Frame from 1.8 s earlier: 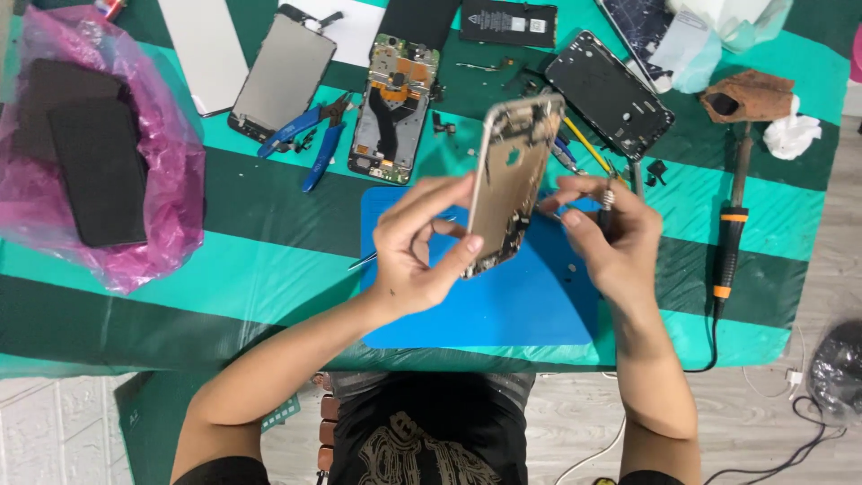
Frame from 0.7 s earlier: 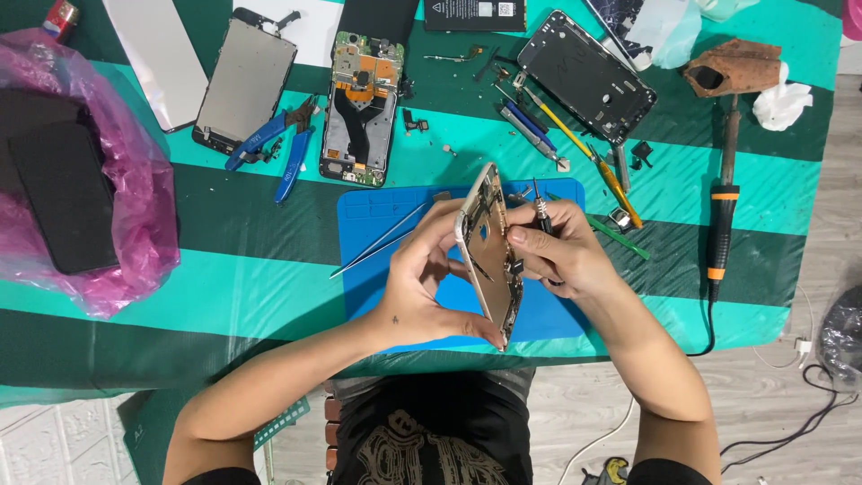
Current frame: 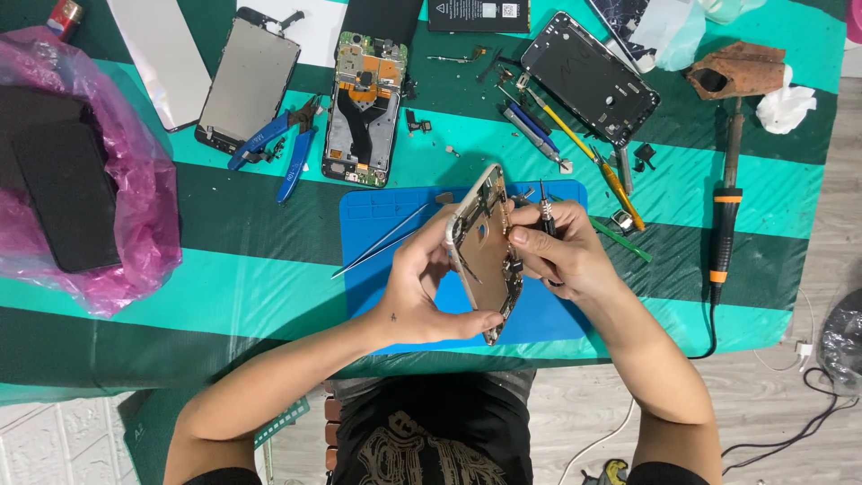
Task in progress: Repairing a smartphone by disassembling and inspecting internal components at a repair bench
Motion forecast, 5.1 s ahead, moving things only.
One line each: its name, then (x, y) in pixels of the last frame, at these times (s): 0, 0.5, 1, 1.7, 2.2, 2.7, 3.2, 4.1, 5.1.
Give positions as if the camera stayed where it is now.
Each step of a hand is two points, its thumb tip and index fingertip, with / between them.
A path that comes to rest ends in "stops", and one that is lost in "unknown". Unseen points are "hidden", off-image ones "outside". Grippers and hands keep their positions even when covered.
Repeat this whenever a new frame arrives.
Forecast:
gold phone back housing: (485, 252) (484, 256) (485, 255) (352, 160) (311, 119) (336, 123) (314, 119) (490, 250) (501, 268)
black precision screwdriver: (547, 218) (548, 220) (548, 219) (630, 173) (640, 177) (649, 182) (659, 186) hidden hidden
left hand: (510, 317)/(496, 215) (512, 340)/(496, 207) (510, 344)/(495, 206) (291, 163)/(375, 109) (256, 132)/(321, 62) (342, 149)/(319, 95) (319, 168)/(278, 78) (501, 274)/(485, 220) (510, 283)/(491, 215)
right hand: (513, 234)/(497, 220) (515, 241)/(496, 221) (513, 241)/(497, 224) (595, 166)/(576, 151) (638, 148)/(604, 123) (632, 140)/(626, 106) (688, 131)/(688, 109) (498, 244)/(504, 225) (497, 251)/(495, 222)

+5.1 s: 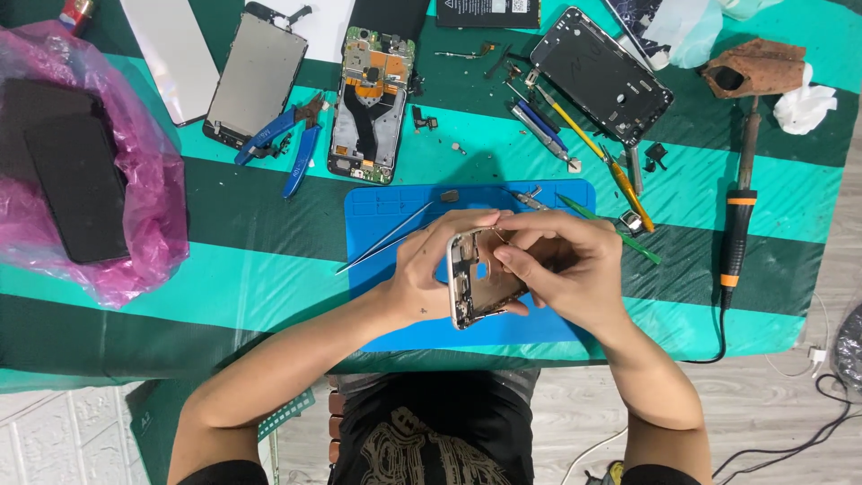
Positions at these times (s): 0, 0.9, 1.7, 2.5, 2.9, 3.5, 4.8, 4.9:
gold phone back housing: (504, 269) (433, 177) (470, 197) (478, 200) (475, 200) (467, 202) (463, 220) (464, 221)
left hand: (512, 286)/(495, 217) (453, 222)/(411, 143) (378, 185)/(434, 153) (441, 215)/(454, 181) (442, 215)/(452, 183) (431, 216)/(443, 187) (397, 199)/(451, 183) (410, 208)/(451, 190)
right hand: (500, 252)/(499, 223) (508, 267)/(509, 269) (589, 240)/(596, 227) (449, 216)/(450, 221) (449, 216)/(447, 219) (442, 217)/(438, 210) (453, 204)/(449, 207) (453, 208)/(448, 210)

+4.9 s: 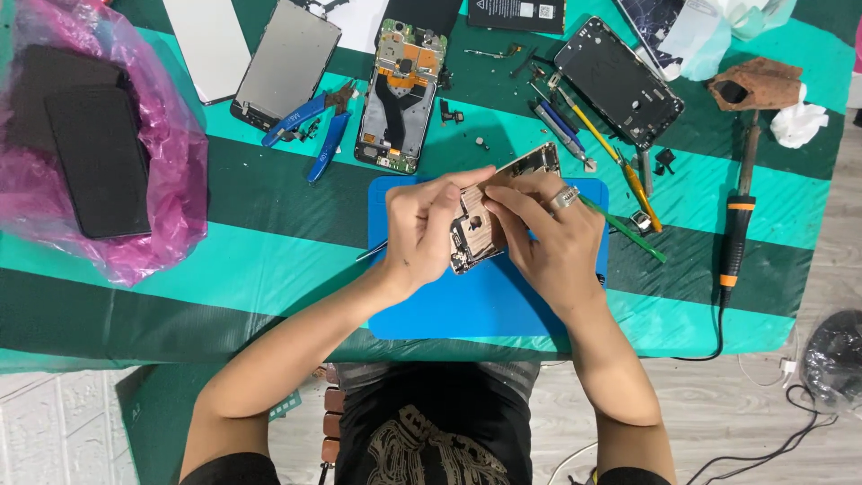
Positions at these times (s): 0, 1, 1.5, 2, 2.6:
gold phone back housing: (500, 206) (500, 234) (501, 234) (506, 233) (512, 233)
left hand: (448, 192)/(488, 176) (453, 197)/(500, 184) (450, 213)/(496, 195) (450, 231)/(504, 211) (453, 229)/(492, 207)
right hand: (490, 193)/(485, 195) (500, 200)/(495, 206) (504, 201)/(496, 209) (506, 221)/(495, 226) (507, 218)/(503, 226)

